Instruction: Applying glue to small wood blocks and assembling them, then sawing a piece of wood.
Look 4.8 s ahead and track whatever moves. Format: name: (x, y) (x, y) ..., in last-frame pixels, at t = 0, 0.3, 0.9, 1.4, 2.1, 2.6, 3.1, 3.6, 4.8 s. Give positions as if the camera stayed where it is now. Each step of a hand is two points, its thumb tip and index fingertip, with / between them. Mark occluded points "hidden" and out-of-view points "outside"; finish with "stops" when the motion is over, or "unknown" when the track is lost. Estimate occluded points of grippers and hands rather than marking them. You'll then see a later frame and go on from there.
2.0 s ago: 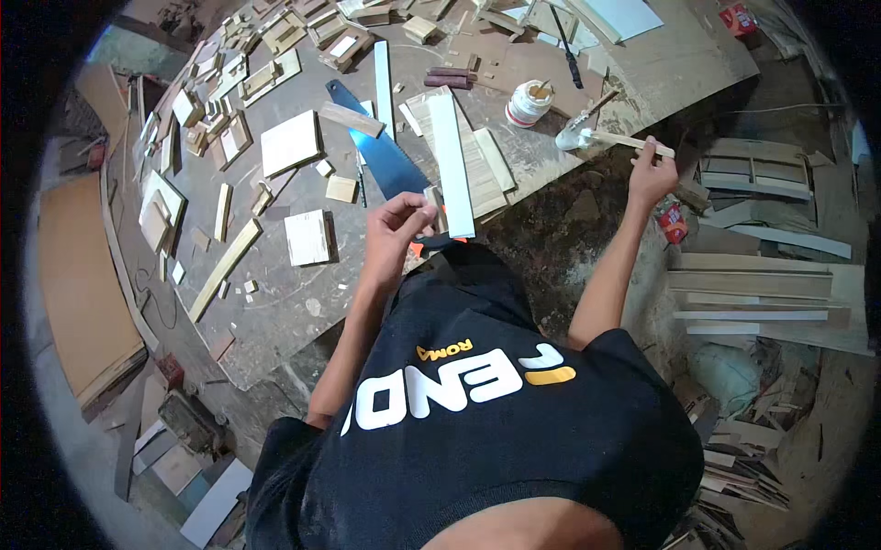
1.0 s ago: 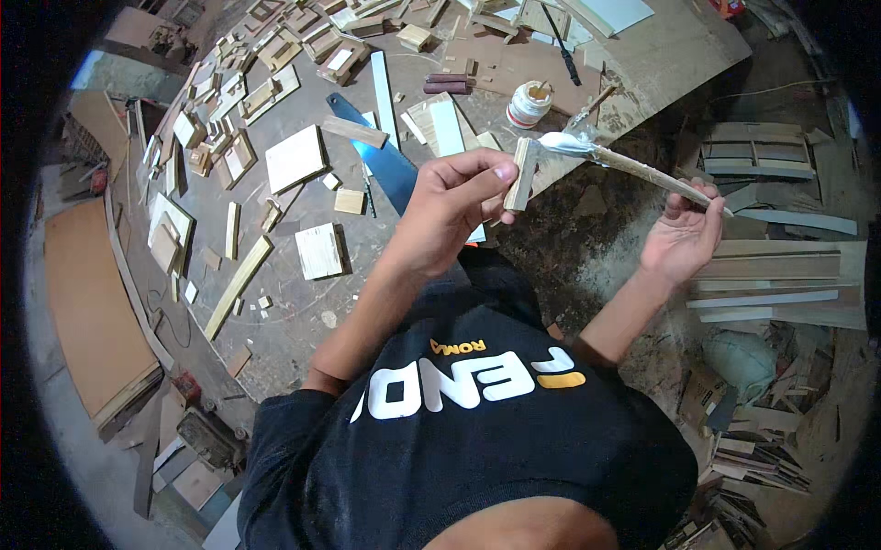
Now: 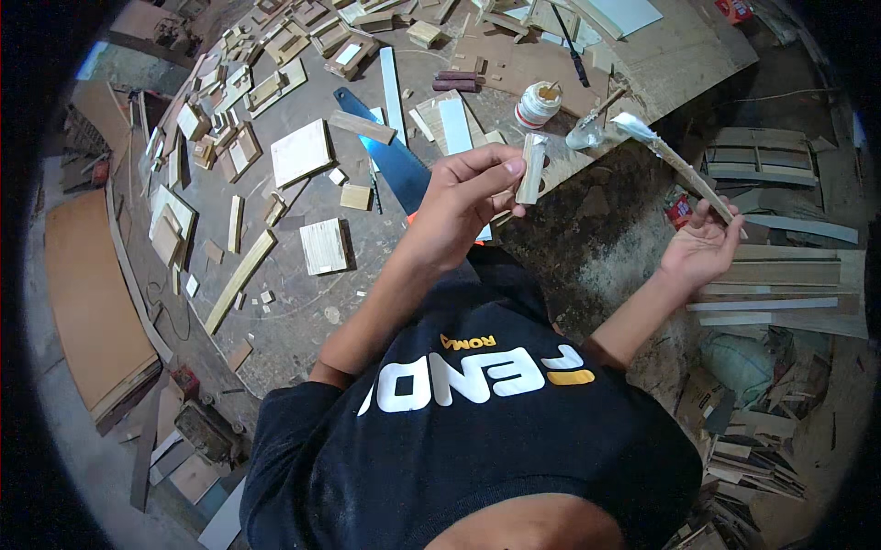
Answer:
small narrow wood block: (530, 169) (514, 172) (475, 175) (441, 203) (360, 247) (335, 255) (286, 287) (306, 268) (315, 263)
long thin glue stick: (677, 165) (665, 169) (633, 145) (616, 144) stops
flat wooden glue spreader: (549, 92) (549, 92) (549, 92) (549, 92) (553, 90) (587, 94) (381, 251) (349, 277) (337, 275)
left hand: (510, 162)/(530, 166) (491, 163)/(517, 168) (458, 170)/(480, 170) (432, 201)/(445, 205) (345, 244)/(364, 238) (321, 256)/(340, 248) (278, 289)/(289, 284) (299, 271)/(310, 265) (312, 264)/(321, 270)
right hand: (743, 226)/(732, 206) (706, 205)/(697, 200) (654, 146)/(655, 145) (637, 139)/(669, 150) (569, 77)/(581, 82) (647, 91)/(644, 101) (406, 245)/(412, 252) (362, 277)/(371, 279) (348, 269)/(361, 273)

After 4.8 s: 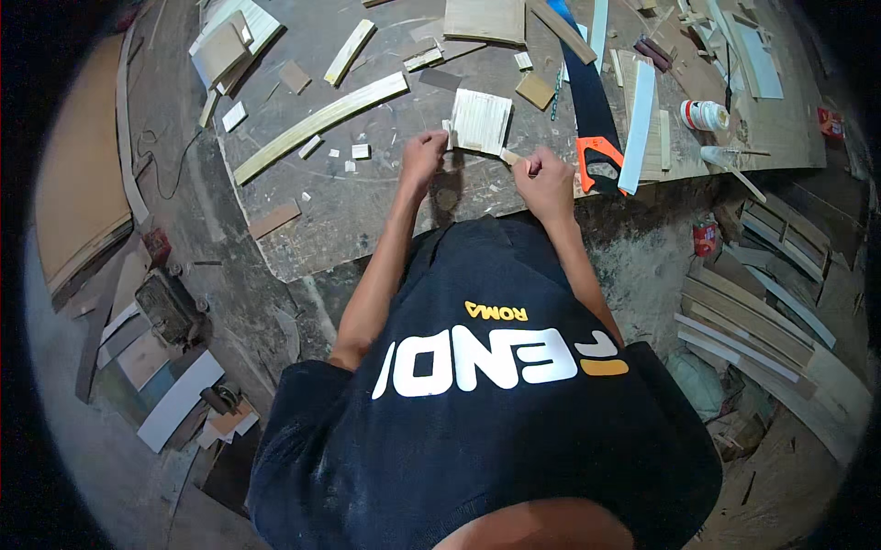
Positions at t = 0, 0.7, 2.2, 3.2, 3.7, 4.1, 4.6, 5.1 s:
small narrow wood block: (447, 135) (446, 135) (447, 122) (478, 133) (475, 120) (471, 105) (477, 104) (483, 110)
flat wooden glue spreader: (515, 161) (515, 159) (585, 127) (574, 99) (566, 87) (571, 72) (572, 70) (589, 78)
left hand: (445, 135)/(450, 145) (442, 133)/(447, 143) (430, 117)/(453, 116) (451, 127)/(486, 117) (443, 112)/(484, 103) (443, 101)/(480, 95) (448, 101)/(483, 94) (455, 109)/(492, 104)
right hand: (522, 160)/(534, 171) (526, 156)/(539, 170) (628, 138)/(641, 136) (639, 131)/(645, 97) (630, 121)/(637, 90) (633, 109)/(639, 76) (633, 105)/(641, 73) (646, 116)/(655, 86)

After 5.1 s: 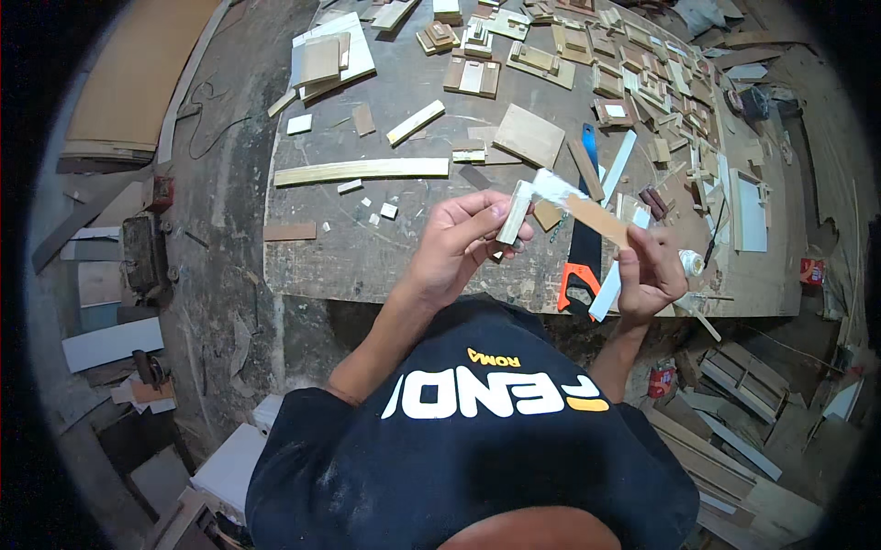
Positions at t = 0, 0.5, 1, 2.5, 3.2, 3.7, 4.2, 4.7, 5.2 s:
small narrow wood block: (515, 213) (519, 231) (535, 244) (594, 274) (574, 240) (556, 246) (563, 258) (560, 235) (553, 249)
flat wooden glue spreader: (589, 212) (581, 221) (617, 235) (626, 262) (647, 252) (708, 286) (702, 271) stops
left hand: (498, 206)/(522, 211) (505, 218)/(526, 224) (520, 237)/(542, 240) (585, 263)/(596, 268) (571, 241)/(581, 244) (547, 237)/(560, 240) (555, 248)/(567, 247) (552, 236)/(559, 236) (546, 252)/(554, 256)
right hand: (621, 247)/(634, 226) (619, 257)/(630, 236) (644, 275)/(658, 256) (660, 299)/(673, 285) (662, 287)/(671, 274) (713, 300)/(715, 300) (708, 278)/(714, 281) (635, 262)/(637, 254) (550, 266)/(558, 253)

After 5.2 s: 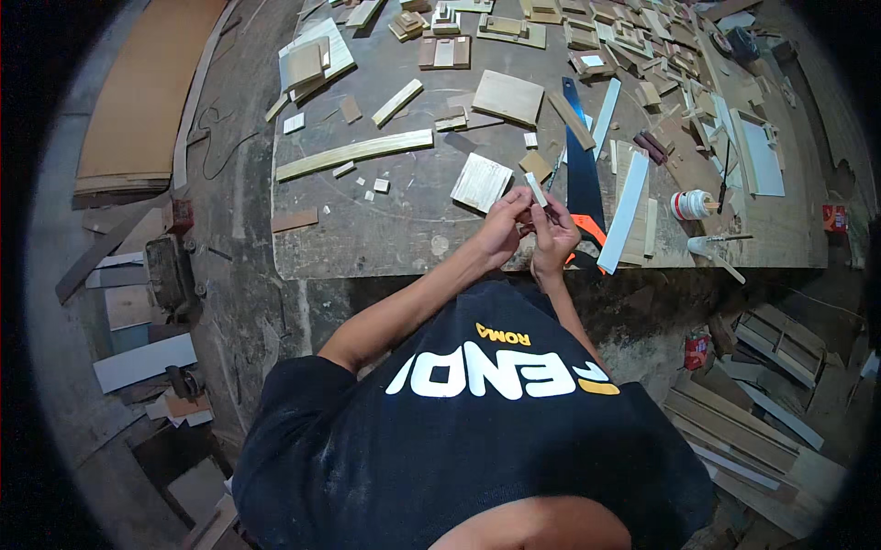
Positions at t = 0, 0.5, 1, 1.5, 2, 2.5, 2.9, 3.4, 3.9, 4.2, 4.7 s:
small narrow wood block: (535, 190) (521, 222) (505, 214) (507, 213) (504, 213) stops
left hand: (528, 193)/(538, 197) (465, 230)/(472, 232) (452, 190)/(448, 186) (456, 189)/(452, 183) (460, 191)/(453, 185) (462, 192)/(456, 186) stops
right hand: (536, 208)/(543, 194) (524, 227)/(531, 218) (504, 219)/(511, 208) stops

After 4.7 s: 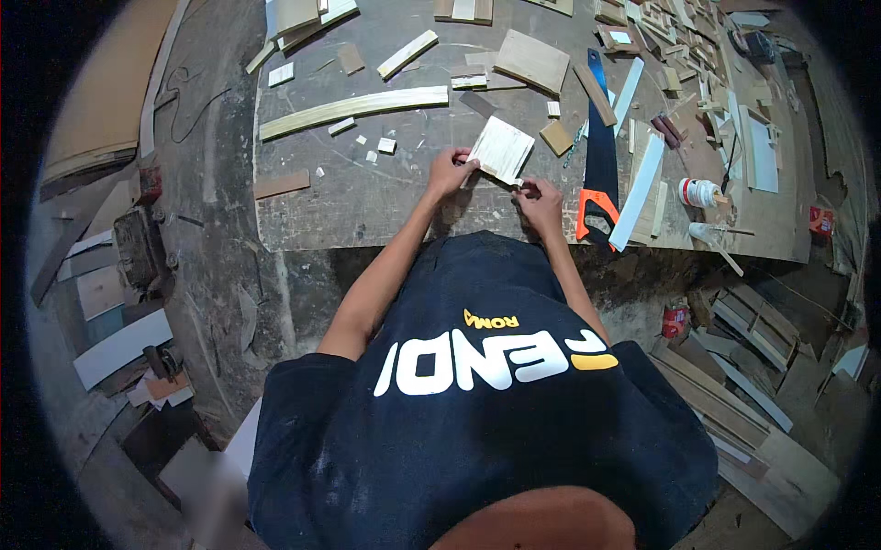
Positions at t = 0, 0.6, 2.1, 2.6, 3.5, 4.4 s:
left hand: (477, 164)/(470, 154) (476, 164)/(468, 154) (475, 163)/(468, 152) (447, 151)/(444, 146) (447, 202)/(455, 215) (366, 218)/(370, 212)
right hand: (516, 193)/(523, 182) (518, 190)/(521, 182) (514, 192)/(520, 187) (521, 198)/(526, 193) (553, 149)/(557, 137) (549, 170)/(555, 158)

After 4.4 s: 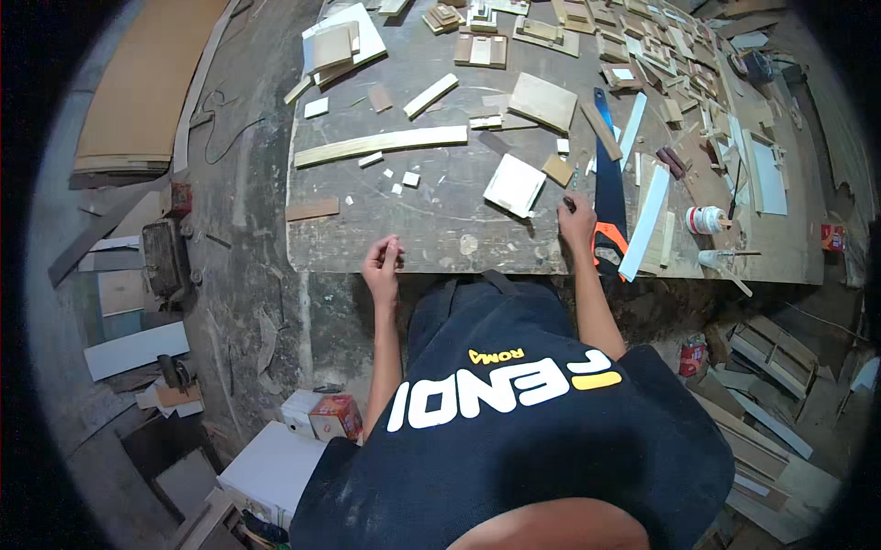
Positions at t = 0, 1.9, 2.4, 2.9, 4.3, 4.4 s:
right hand: (561, 206)/(566, 194) (556, 210)/(563, 200) (564, 194)/(568, 188) (522, 188)/(522, 183) (450, 118)/(452, 111) (438, 115)/(443, 107)

